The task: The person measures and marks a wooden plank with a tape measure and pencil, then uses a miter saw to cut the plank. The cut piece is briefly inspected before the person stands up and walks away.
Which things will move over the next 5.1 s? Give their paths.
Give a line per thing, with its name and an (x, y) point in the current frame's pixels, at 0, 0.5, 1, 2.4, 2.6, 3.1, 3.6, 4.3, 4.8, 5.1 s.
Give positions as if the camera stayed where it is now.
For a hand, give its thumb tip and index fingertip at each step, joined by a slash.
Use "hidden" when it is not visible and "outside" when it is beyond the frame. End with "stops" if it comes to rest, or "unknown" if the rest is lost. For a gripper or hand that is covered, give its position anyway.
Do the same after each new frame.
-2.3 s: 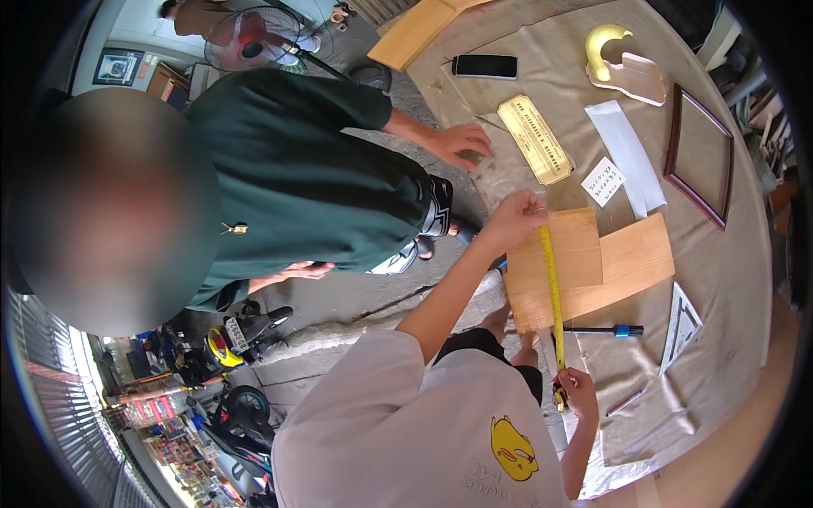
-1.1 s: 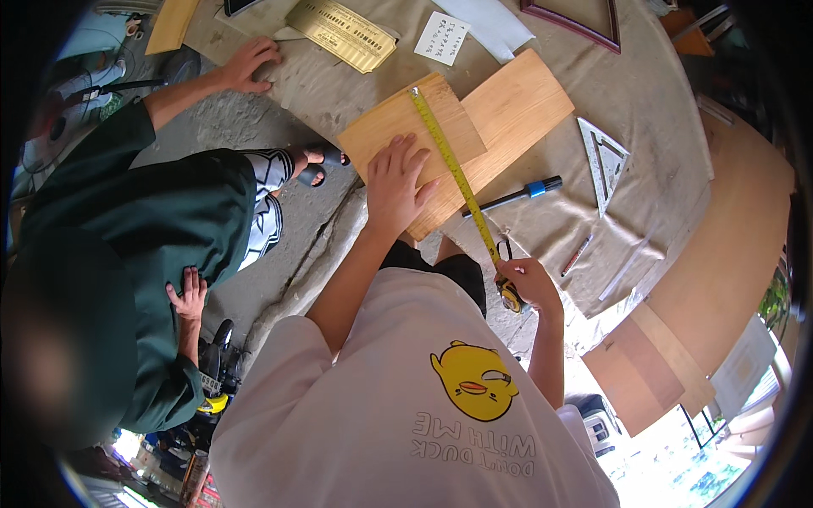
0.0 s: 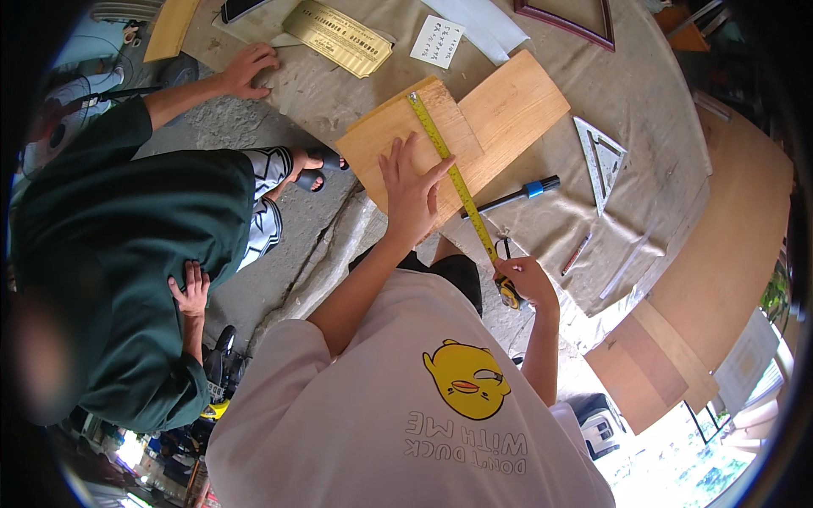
yellow and black tape measure: (507, 292) (507, 290) (508, 290) (557, 224) (559, 225) stops
left hand: (434, 183)/(455, 161) (432, 187)/(455, 158) (433, 186)/(453, 155) (382, 328)/(386, 333) (365, 314)/(371, 317) (370, 324)/(379, 333) (354, 354)/(363, 360) (389, 330)/(386, 316) (377, 359)/(340, 343) (420, 326)/(398, 300)
right hand: (497, 263)/(497, 277) (498, 262)/(499, 275) (498, 260)/(499, 275) (552, 215)/(565, 199) (538, 223)/(548, 201) (444, 298)/(445, 274) (386, 349)/(392, 329) (344, 379)/(348, 358) (406, 285)/(389, 292) (397, 296)/(354, 321)

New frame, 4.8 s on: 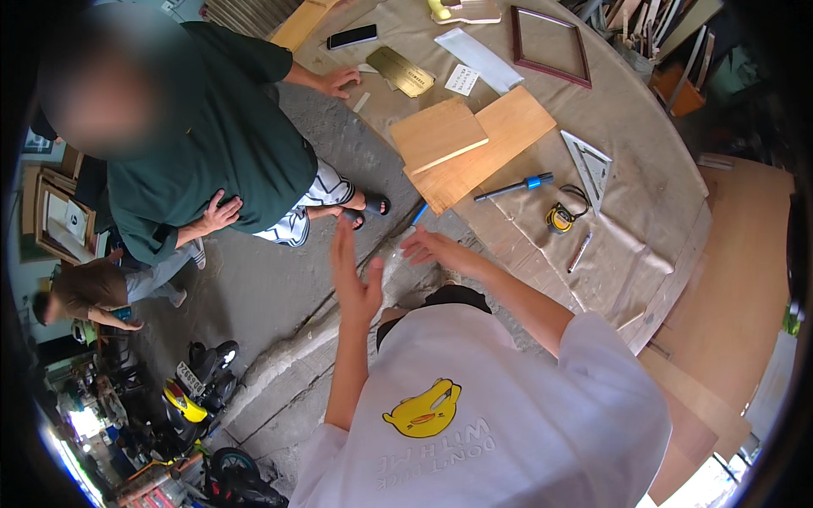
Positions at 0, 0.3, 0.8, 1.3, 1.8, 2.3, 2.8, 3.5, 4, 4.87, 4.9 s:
short wooden board with dark edge: (437, 133) (437, 133) (438, 134) (448, 130) (529, 188) (453, 200) (377, 207) (377, 191) (363, 191) (441, 169) (442, 169)
left hand: (381, 256)/(354, 222) (427, 271)/(411, 237) (371, 358)/(371, 361) (379, 343)/(378, 341) (396, 247)/(403, 244) (428, 213)/(413, 188) (363, 224)/(349, 210) (363, 203)/(352, 185) (362, 218)/(362, 218) (415, 189)/(409, 171) (421, 184)/(413, 166)
right hand: (420, 227)/(404, 250) (411, 204)/(370, 225) (461, 141)/(462, 148) (473, 134)/(480, 134) (562, 190)/(542, 182) (504, 189)/(492, 159) (406, 220)/(411, 165) (401, 236)/(430, 190) (449, 244)/(468, 214) (489, 190)/(495, 172) (491, 186)/(503, 166)

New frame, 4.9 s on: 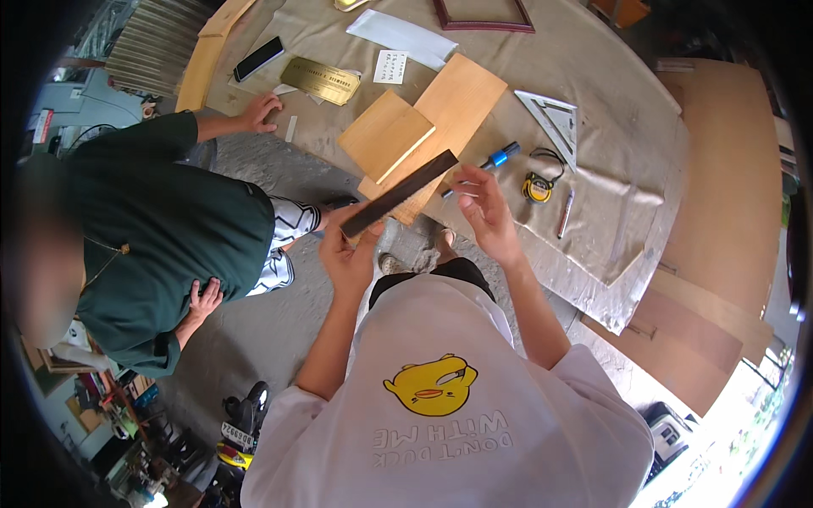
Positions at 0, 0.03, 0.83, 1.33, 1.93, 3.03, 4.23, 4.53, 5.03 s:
short wooden board with dark edge: (399, 193) (401, 191) (511, 156) (522, 178) (453, 176) (383, 149) stops
short wooden board with dark edge: (386, 135) (386, 135) (385, 134) (355, 127) (341, 164) (375, 129) (445, 162) (397, 132) (369, 147)
left hand: (378, 226)/(365, 210) (383, 218)/(367, 201) (356, 145)/(353, 155) (332, 143)/(356, 138) (291, 149)/(326, 133) (304, 137)/(330, 121) (427, 149)/(401, 84) (369, 117)/(377, 112) (340, 155)/(350, 143)
right hand: (457, 202)/(457, 174) (458, 195)/(464, 163) (534, 164)/(529, 156) (558, 193)/(545, 180) (488, 177)/(473, 174) (448, 184)/(469, 136) (477, 192)/(452, 171) (514, 183)/(539, 171) (529, 188)/(552, 170)

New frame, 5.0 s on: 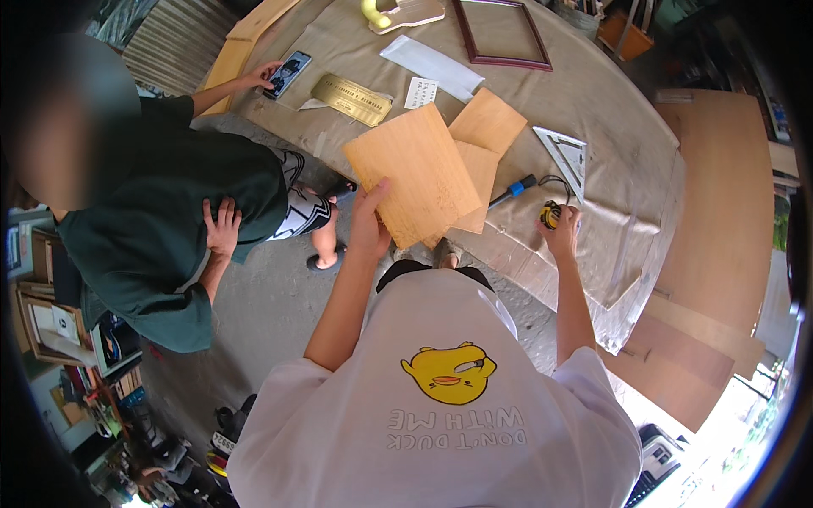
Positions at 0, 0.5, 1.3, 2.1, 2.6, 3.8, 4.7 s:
yellow and black tape measure: (551, 215) (538, 208) (503, 193) (485, 245) (511, 268) (491, 296) (543, 246)
short wooden board with dark edge: (412, 175) (445, 194) (379, 208) (342, 168) (358, 167) (374, 160) (416, 203)
left hand: (384, 180)/(391, 169) (400, 182)/(424, 178) (321, 205)/(354, 187) (304, 206)/(310, 182) (305, 210)/(316, 180) (306, 205)/(335, 165) (375, 197)/(388, 192)
right hand: (540, 221)/(562, 205) (478, 219)/(485, 184) (497, 197)/(497, 190) (467, 226)/(474, 233) (483, 245)/(484, 256) (459, 279)/(467, 290) (537, 232)/(543, 226)

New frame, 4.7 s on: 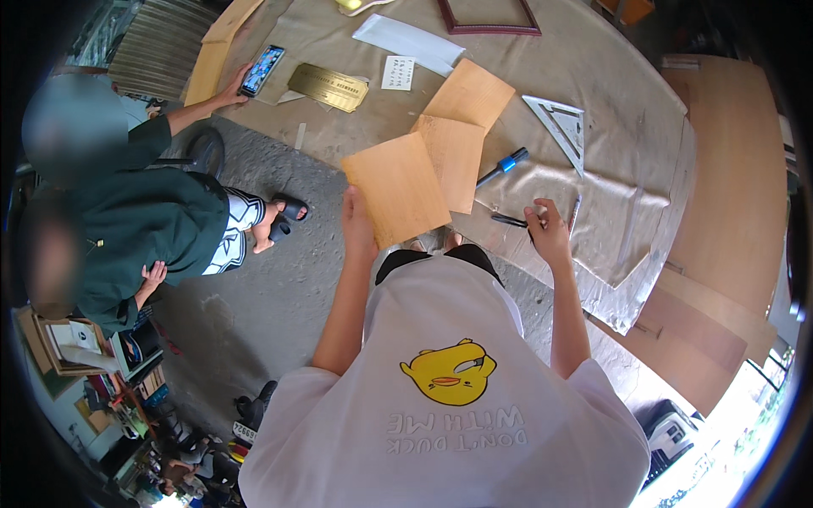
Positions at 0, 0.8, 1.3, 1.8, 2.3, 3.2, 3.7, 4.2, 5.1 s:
short wooden board with dark edge: (453, 160) (453, 160) (453, 126) (452, 132) (453, 139) (459, 153) (464, 89) (542, 154) (615, 261)
short wooden board with dark edge: (396, 189) (445, 170) (449, 177) (451, 180) (451, 184) (364, 123) (355, 138) stops
left hand: (352, 188)/(367, 180) (416, 148)/(413, 145) (425, 157)/(411, 144) (424, 159)/(411, 147) (425, 165)/(410, 147) (353, 115)/(336, 108) (459, 108)/(427, 57) (522, 181)/(475, 116) (577, 273)/(567, 220)
right hand: (530, 210)/(537, 203) (470, 175)/(485, 155) (475, 178)/(486, 167) (479, 177)/(489, 170) (479, 182)/(492, 174) (475, 176)/(489, 167) (461, 120)/(470, 105) (547, 188)/(525, 140) (620, 242)/(583, 235)

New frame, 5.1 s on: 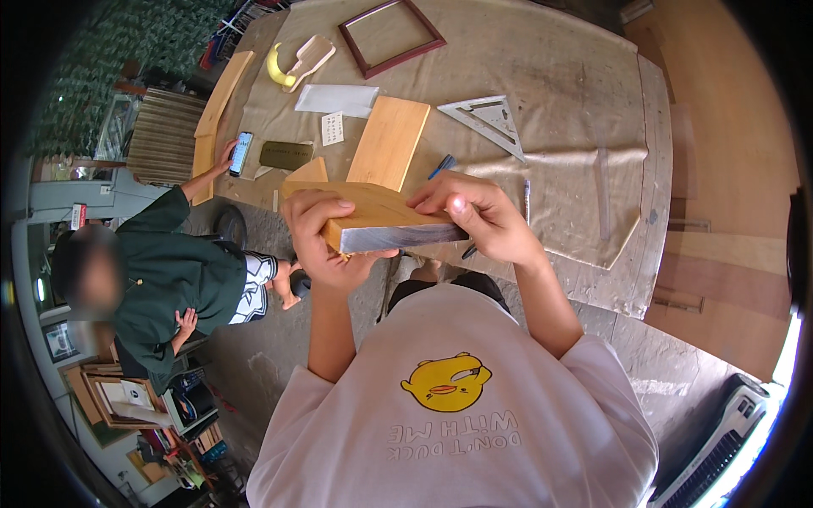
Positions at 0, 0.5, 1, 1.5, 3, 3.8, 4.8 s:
short wooden board with dark edge: (379, 218) (358, 185) (362, 197) (373, 171) (377, 185) (421, 147) (406, 152)
short wooden board with dark edge: (306, 173) (306, 173) (306, 173) (306, 173) (306, 173) (306, 173) (365, 188)
left hand: (407, 247)/(343, 201) (305, 188)/(341, 167) (329, 189)/(358, 174) (310, 205)/(310, 191) (367, 122)/(364, 128) (293, 215)/(289, 220) (345, 221)/(343, 212)
right hand: (446, 200)/(423, 210) (430, 257)/(422, 202) (426, 230)/(406, 209) (454, 182)/(433, 179) (426, 220)/(411, 201) (421, 190)/(421, 169) (406, 175)/(415, 170)

